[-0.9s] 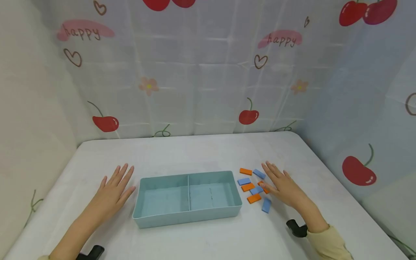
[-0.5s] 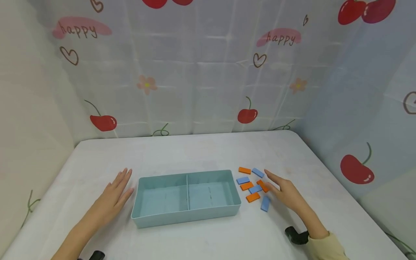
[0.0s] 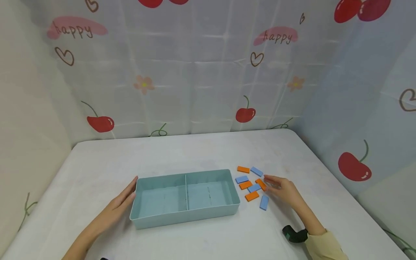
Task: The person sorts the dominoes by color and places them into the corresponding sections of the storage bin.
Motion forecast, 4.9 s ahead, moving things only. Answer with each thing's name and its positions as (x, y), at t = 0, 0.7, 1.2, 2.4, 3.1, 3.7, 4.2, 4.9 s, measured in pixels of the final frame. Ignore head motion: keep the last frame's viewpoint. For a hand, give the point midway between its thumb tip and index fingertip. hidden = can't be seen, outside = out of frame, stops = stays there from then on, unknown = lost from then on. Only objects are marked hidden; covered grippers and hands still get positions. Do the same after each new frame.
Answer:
orange domino: (261, 184) (262, 183) (262, 180) (149, 206) hidden hidden hidden hidden
right hand: (267, 182) (267, 182) (268, 178) (155, 200) (150, 213) (150, 216) (149, 215) (153, 199)

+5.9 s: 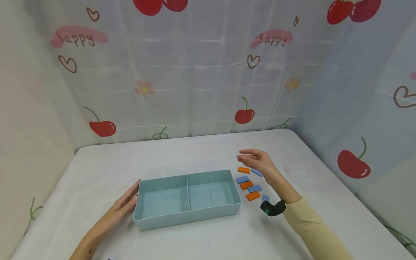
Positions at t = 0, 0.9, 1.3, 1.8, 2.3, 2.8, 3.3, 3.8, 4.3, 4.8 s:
orange domino: (244, 170) (243, 169) (244, 170) (244, 171) (243, 173) (242, 166) (228, 159) (191, 168) (167, 181) (151, 199)
right hand: (242, 155) (247, 166) (248, 166) (248, 168) (247, 170) (246, 163) (233, 156) (197, 163) (172, 176) (155, 192)

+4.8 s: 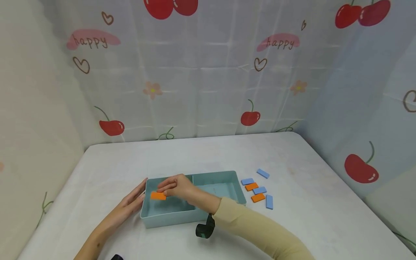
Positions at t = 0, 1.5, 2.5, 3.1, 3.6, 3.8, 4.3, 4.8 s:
orange domino: (158, 196) (154, 214) stops
right hand: (162, 190) (156, 208) (165, 192) (236, 164) (259, 174) (260, 177) (257, 180) (255, 181)

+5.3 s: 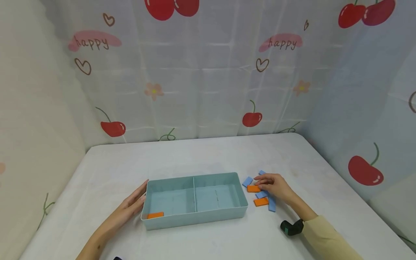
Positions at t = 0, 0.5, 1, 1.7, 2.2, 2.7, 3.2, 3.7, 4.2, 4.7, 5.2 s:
orange domino: (254, 189) (256, 179) (240, 173) (191, 188) (168, 202) (159, 203) (156, 205) (156, 209) stops
right hand: (259, 183) (262, 175) (246, 168) (198, 181) (173, 193) (164, 195) (160, 199) (160, 203) (159, 203) (157, 202) (163, 192)

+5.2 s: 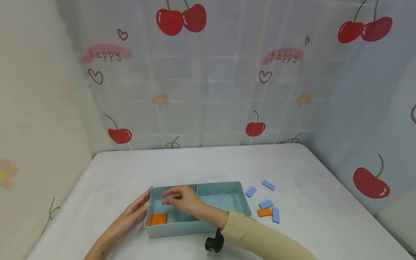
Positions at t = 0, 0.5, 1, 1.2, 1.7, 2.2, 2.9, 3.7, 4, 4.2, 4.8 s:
orange domino: (265, 212) (265, 212) (265, 212) (265, 212) (265, 212) (262, 208) (263, 204) (264, 192) (259, 184) (253, 177) (214, 169)
right hand: (167, 198) (200, 187) (242, 179) (263, 184) (271, 200) (267, 204) (269, 201) (272, 188) (267, 182) (261, 175) (221, 165)

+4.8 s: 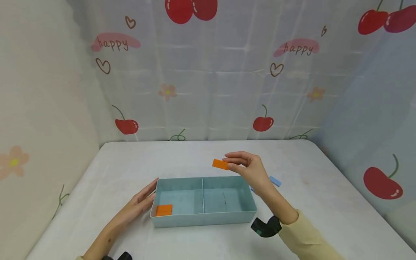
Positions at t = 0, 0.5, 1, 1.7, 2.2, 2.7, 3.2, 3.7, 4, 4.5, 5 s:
orange domino: (221, 165) (189, 177) (170, 191) (165, 198) stops
right hand: (229, 160) (194, 173) (175, 184) (170, 193) (169, 195) (170, 194) (168, 195) (165, 192) (170, 187) (212, 175) (273, 176)

